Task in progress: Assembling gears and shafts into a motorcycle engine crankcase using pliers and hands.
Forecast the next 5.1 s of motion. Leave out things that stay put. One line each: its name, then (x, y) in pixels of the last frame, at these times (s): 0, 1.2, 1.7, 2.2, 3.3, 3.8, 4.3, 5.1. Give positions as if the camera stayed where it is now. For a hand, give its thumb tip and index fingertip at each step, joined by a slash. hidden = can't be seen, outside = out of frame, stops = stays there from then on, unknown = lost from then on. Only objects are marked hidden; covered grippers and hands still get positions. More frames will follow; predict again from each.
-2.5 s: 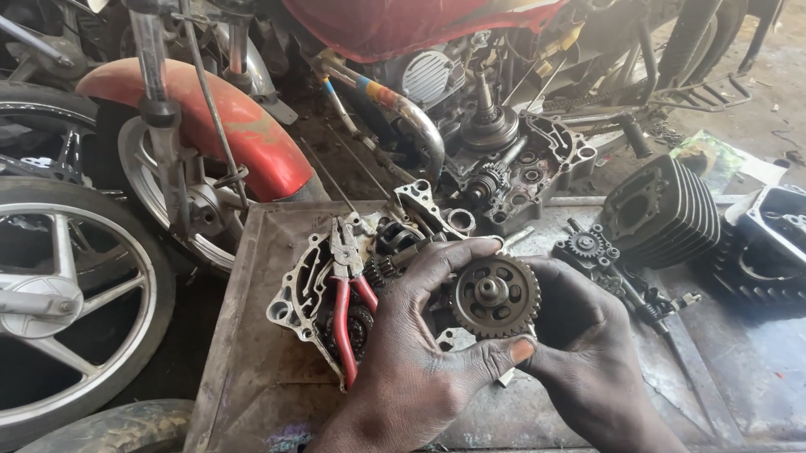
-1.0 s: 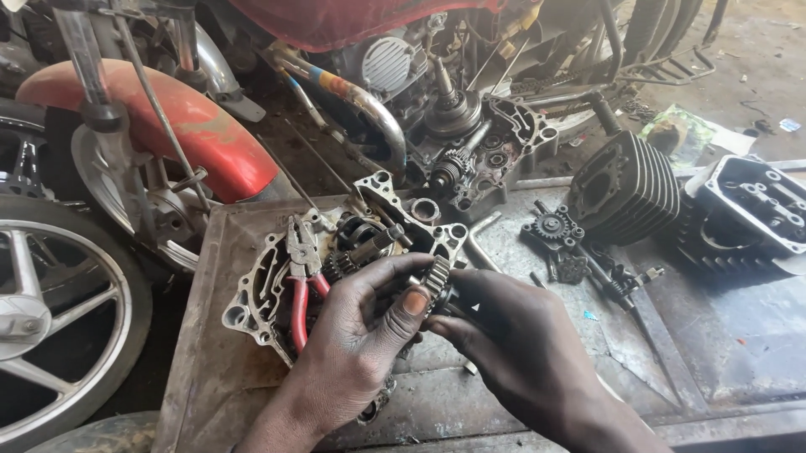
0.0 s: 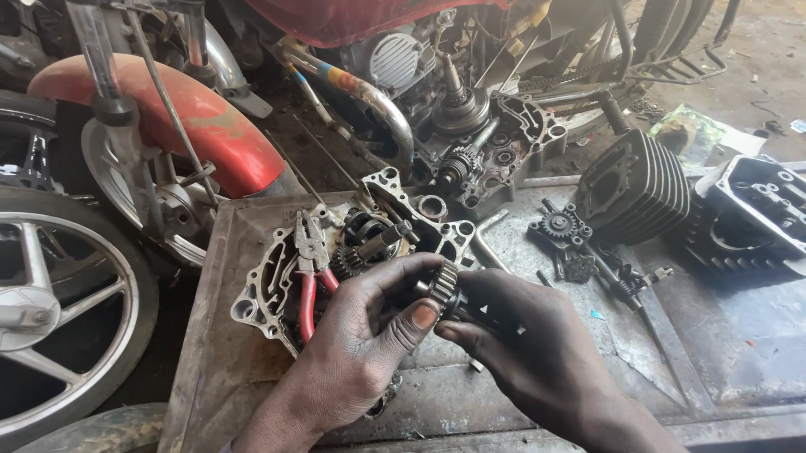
splined transmission shaft with large gear: (450, 293) (436, 298) (434, 297) (428, 296) (434, 301) (401, 286) (336, 309) (314, 266)
left hand: (437, 306)/(449, 263) (386, 253)/(428, 324) (374, 252)/(396, 321) (364, 255)/(372, 307) (398, 259)/(405, 288) (356, 277)/(387, 228) (325, 297)/(348, 265) (285, 271)/(290, 241)
right hand: (441, 332)/(447, 287) (489, 300)/(433, 287) (516, 282)/(431, 279) (509, 291)/(430, 274) (492, 299)/(427, 271) (441, 294)/(418, 267) (364, 306)/(361, 290) (447, 237)/(428, 242)

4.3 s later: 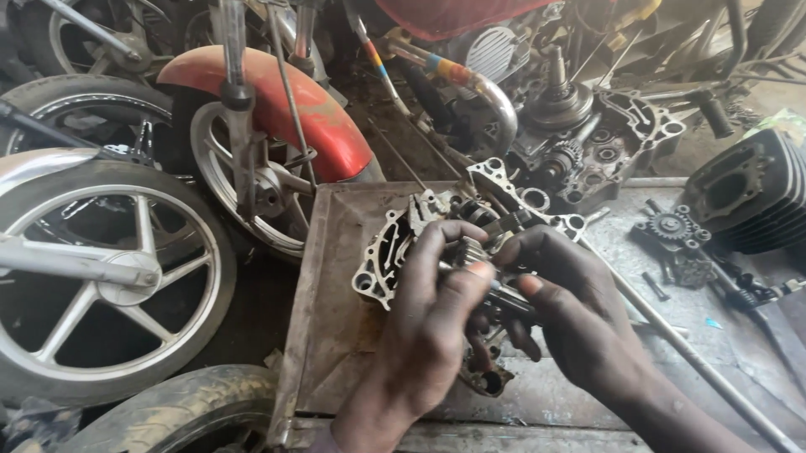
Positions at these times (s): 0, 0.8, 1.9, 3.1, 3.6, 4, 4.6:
splined transmission shaft with large gear: (486, 284) (453, 243) (388, 227) (413, 240) (403, 239) (415, 241) (416, 245)
red-handled pliers: (429, 214) (429, 214) (437, 249) (591, 186) (527, 203) stops
left hand: (487, 270)/(495, 244) (428, 246)/(430, 219) (362, 213)/(365, 213) (376, 210)/(394, 216) (362, 213)/(379, 219) (371, 217)/(386, 222) (375, 218)/(390, 225)
right hand: (524, 282)/(501, 270) (591, 224)/(559, 230) (462, 296)/(468, 277) (582, 258)/(586, 199) (520, 260)/(531, 256) (423, 336)/(430, 333) (442, 317)/(437, 315)

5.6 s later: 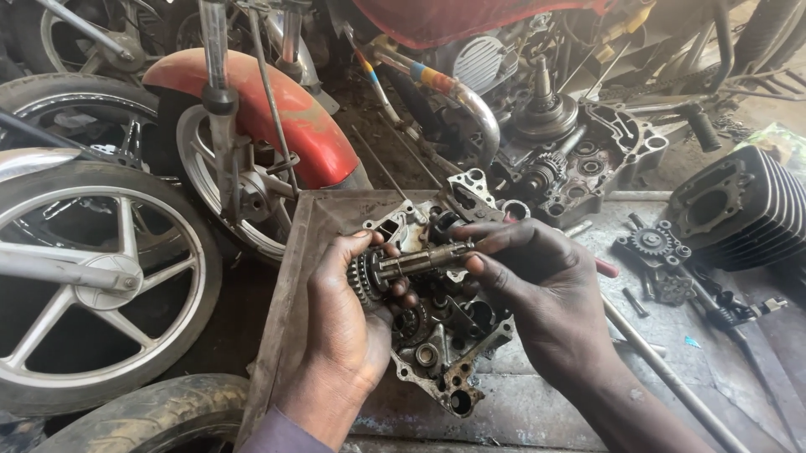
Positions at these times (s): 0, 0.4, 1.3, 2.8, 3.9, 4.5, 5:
splined transmission shaft with large gear: (403, 266) (405, 270) (399, 268) (427, 280) stops
thin metal washer: (467, 248) (479, 258) (464, 255) (455, 281) (453, 290) (458, 289) (450, 288)
left hand: (364, 239)/(379, 243) (368, 241)/(383, 243) (362, 241)/(378, 242) (393, 247)/(402, 253) (395, 248)/(404, 256) (394, 247)/(405, 252) (389, 246)/(401, 247)
right hand: (470, 264)/(480, 254) (460, 278)/(459, 244) (477, 267)/(462, 241) (453, 302)/(457, 274) (446, 312)/(455, 285) (448, 312)/(453, 279) (449, 309)/(450, 274)

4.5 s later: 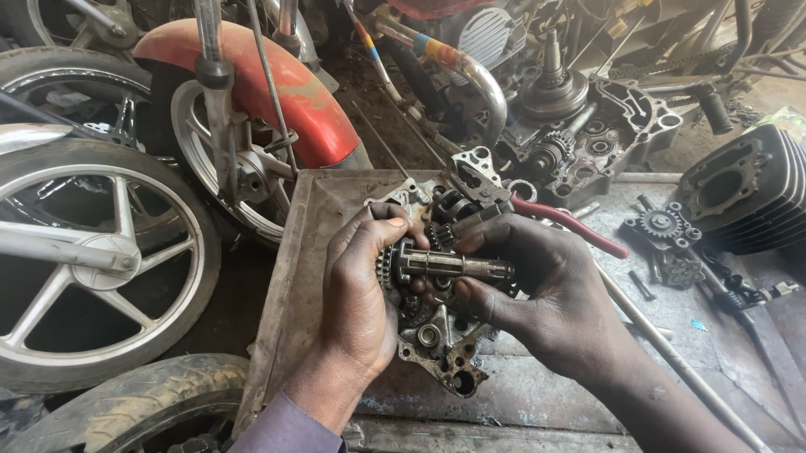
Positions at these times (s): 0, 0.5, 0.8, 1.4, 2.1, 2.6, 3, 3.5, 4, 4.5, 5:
splined transmission shaft with large gear: (432, 263) (428, 263) (429, 264) (430, 267) (447, 276) (433, 247) (377, 211) (391, 223) (402, 231) (412, 229) (441, 256)
thin metal washer: (462, 267) (454, 265) (455, 268) (455, 272) (444, 276) hidden hidden hidden hidden hidden hidden
small steel gear with grooved collar: (414, 303) (414, 303) (414, 303) (414, 303) (414, 303) (414, 303) (394, 292) (412, 301) hidden hidden hidden
left hand: (396, 223)/(407, 228) (391, 223)/(403, 224) (392, 224)/(407, 230) (396, 224)/(410, 233) (430, 235)/(439, 250) (439, 248)/(416, 228) (378, 210)/(344, 203) (391, 218)/(361, 211) (399, 225)/(371, 216) (403, 231)/(380, 216) (441, 255)/(420, 234)
right hand: (452, 289)/(457, 257) (452, 287)/(454, 250) (450, 288)/(451, 256) (445, 293)/(446, 259) (437, 304)/(449, 265) (439, 297)/(457, 229) (410, 330)/(387, 324) (429, 329)/(428, 322) (405, 318)/(438, 320) (440, 281)/(452, 237) (465, 291)/(489, 246)

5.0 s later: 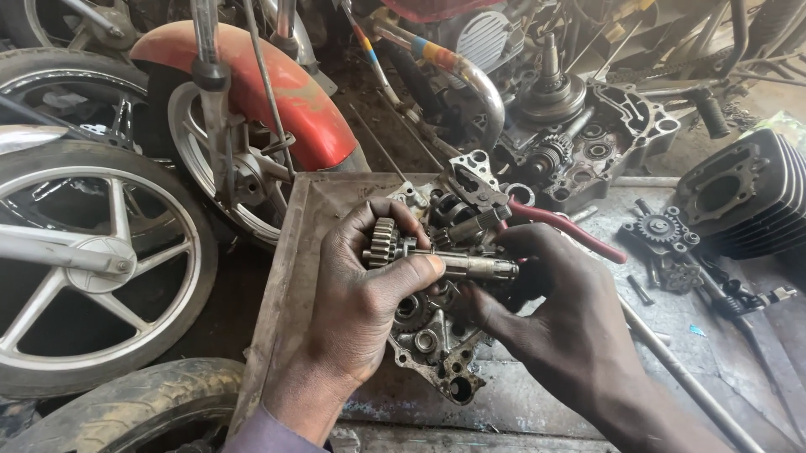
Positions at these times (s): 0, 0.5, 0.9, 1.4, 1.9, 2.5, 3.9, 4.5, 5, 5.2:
splined transmission shaft with large gear: (437, 262) (427, 260) (446, 282) (444, 286) (449, 289) (460, 297) (456, 277) stops
small steel gear with grooved collar: hidden (498, 269) (486, 297) (484, 298) (481, 296) (478, 311) (472, 286) (475, 284) (473, 285) (470, 288)
left hand: (437, 261)/(416, 240) (430, 259)/(411, 242) (446, 254)/(436, 263) (442, 260)/(433, 267) (446, 265)/(438, 266) (466, 266)/(457, 277) (439, 301)/(464, 245) (451, 296)/(464, 234) (449, 291)/(466, 239) (449, 285)/(467, 246)
right hand: (461, 297)/(485, 252) (462, 299)/(495, 252) (452, 339)/(481, 273) (453, 339)/(482, 276) (453, 341)/(471, 277) (449, 351)/(469, 281) (472, 327)/(484, 267) (471, 325)/(487, 275) (464, 325)/(486, 280) (461, 329)/(484, 291)

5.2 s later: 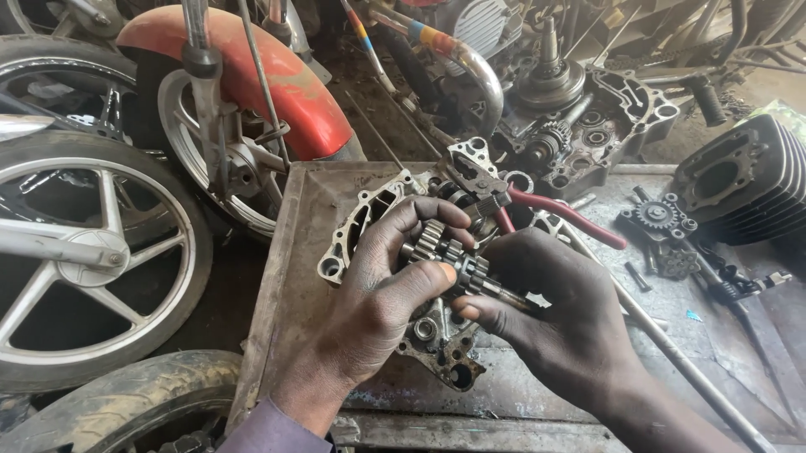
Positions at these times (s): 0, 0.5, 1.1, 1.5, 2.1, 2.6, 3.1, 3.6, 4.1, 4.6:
splined transmission shaft with large gear: (461, 264) (421, 230) (354, 197) (356, 198) (360, 202) (377, 205) (409, 220) (424, 238) (431, 254) (429, 264)
small steel gear with grooved collar: (471, 272) (408, 228) hidden hidden hidden (358, 208) (389, 219) (422, 240) (428, 254) (432, 264)
flat steel spur gear: hidden hidden (407, 295) (402, 293) (405, 291) (458, 220) (481, 205) (454, 240) (452, 256) (452, 269)
left hand: (451, 269)/(468, 230) (438, 239)/(412, 210) (357, 188)/(328, 186) (358, 191)/(329, 187) (362, 194)/(332, 192) (385, 207)/(356, 193) (416, 220)/(385, 204) (416, 215)/(403, 216) (429, 226)/(425, 231) (383, 212)/(424, 232)
right hand: (463, 313)/(485, 276) (432, 290)/(453, 198) (442, 311)/(427, 317) (420, 297)/(396, 288) (421, 290)/(430, 300) (477, 223)/(470, 221) (500, 223)/(509, 219) (451, 283)/(461, 216) (451, 300)/(457, 233) (441, 309)/(452, 246)

